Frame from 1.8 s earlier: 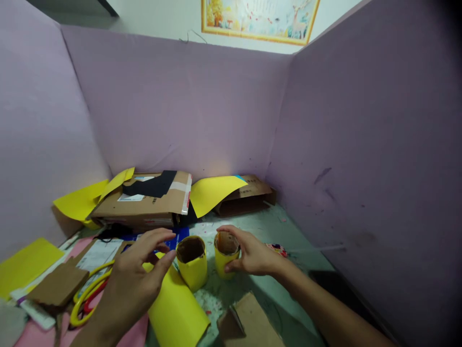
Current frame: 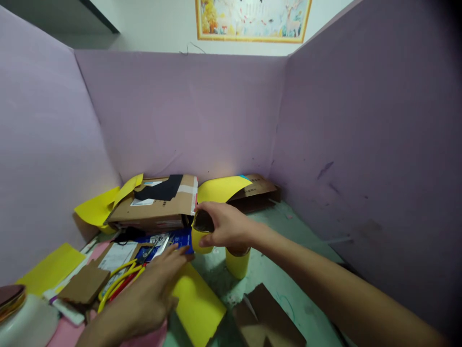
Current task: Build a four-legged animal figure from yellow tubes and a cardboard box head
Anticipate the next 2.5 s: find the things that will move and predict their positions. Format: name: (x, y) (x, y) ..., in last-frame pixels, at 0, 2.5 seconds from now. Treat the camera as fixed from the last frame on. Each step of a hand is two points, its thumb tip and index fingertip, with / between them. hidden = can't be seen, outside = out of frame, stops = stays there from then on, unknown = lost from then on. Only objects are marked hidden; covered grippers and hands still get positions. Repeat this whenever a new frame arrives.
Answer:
short yellow tube: (203, 233) (199, 261)
long yellow tube: (197, 305) (205, 226)
cardboard box head with ears: (266, 321) (278, 315)
left hand: (170, 292)/(191, 256) (168, 231)/(155, 222)
right hand: (201, 243)/(194, 212) outside/(295, 270)

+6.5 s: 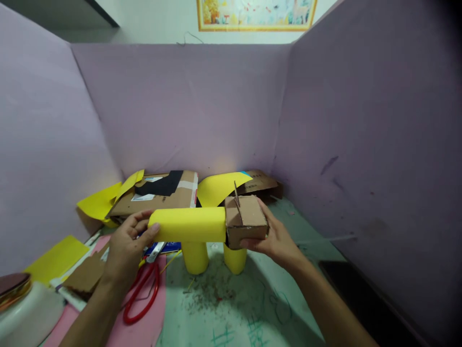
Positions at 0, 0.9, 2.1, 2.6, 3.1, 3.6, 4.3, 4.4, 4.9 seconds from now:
left hand: (164, 221)/(153, 213) (162, 223)/(153, 215) (160, 254)/(168, 234) (183, 271)/(188, 245) (193, 269)/(193, 245) (152, 276)/(166, 257) (165, 229)/(165, 226) (159, 225)/(161, 222) (154, 224)/(158, 220)

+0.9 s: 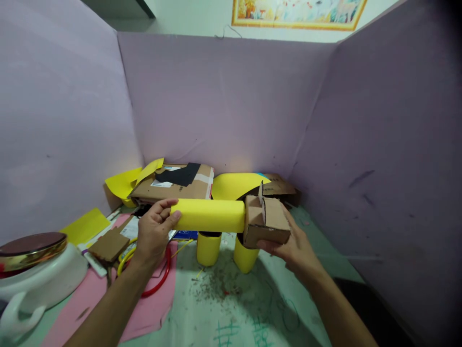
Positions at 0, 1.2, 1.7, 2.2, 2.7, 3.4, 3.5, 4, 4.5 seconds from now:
left hand: (184, 209)/(174, 201) (177, 238)/(185, 221) (197, 258)/(202, 235) (205, 258)/(206, 235) (168, 257)/(181, 242) (189, 215)/(186, 212) (185, 211)/(183, 208) (180, 209)/(180, 206) (187, 215)/(185, 212)

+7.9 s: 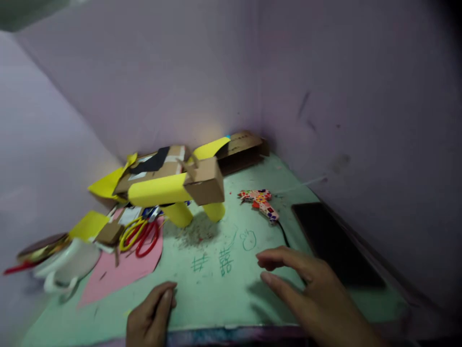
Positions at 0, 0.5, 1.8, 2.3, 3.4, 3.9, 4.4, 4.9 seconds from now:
right hand: (265, 273)/(255, 262) (276, 241)/(285, 214) (226, 184)/(239, 161) (221, 164)/(234, 154) (224, 182)/(227, 162) (207, 201)/(221, 164) (203, 206)/(214, 174) (203, 205)/(213, 175)

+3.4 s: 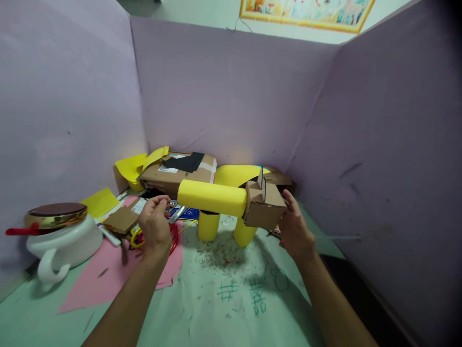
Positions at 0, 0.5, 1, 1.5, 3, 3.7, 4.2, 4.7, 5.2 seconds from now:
long yellow tube: (212, 198) (212, 198) (212, 198) (212, 198) (213, 196) (212, 198) (213, 197) (213, 199) (168, 190)
left hand: (167, 200)/(167, 198) (170, 200)/(171, 198) (174, 201)/(174, 198) (175, 200)/(175, 199) (185, 197)/(186, 201) (185, 198)/(186, 201) (186, 197)/(181, 193) (189, 199)/(185, 199) (144, 190)/(137, 195)
right hand: (297, 211)/(284, 191) (272, 223)/(275, 190) (264, 226)/(266, 196) (262, 225)/(266, 198) (262, 222)/(263, 202) (260, 222)/(263, 204) (264, 221)/(267, 192) (266, 222)/(268, 195) (295, 210)/(303, 192)

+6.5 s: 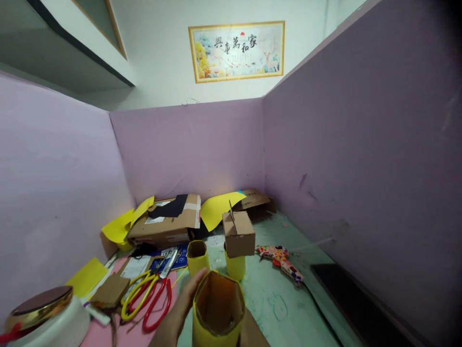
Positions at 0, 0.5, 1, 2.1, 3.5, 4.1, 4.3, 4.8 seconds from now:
long yellow tube: (219, 313) (208, 321) (207, 316) (171, 283) (187, 243) (194, 244) stops
right hand: (196, 317)/(193, 290) outside/(182, 324) outside/(226, 273) (264, 334)/(245, 277) (241, 251)/(239, 220) (239, 251)/(237, 228) (240, 251)/(236, 223) (242, 249)/(238, 226)

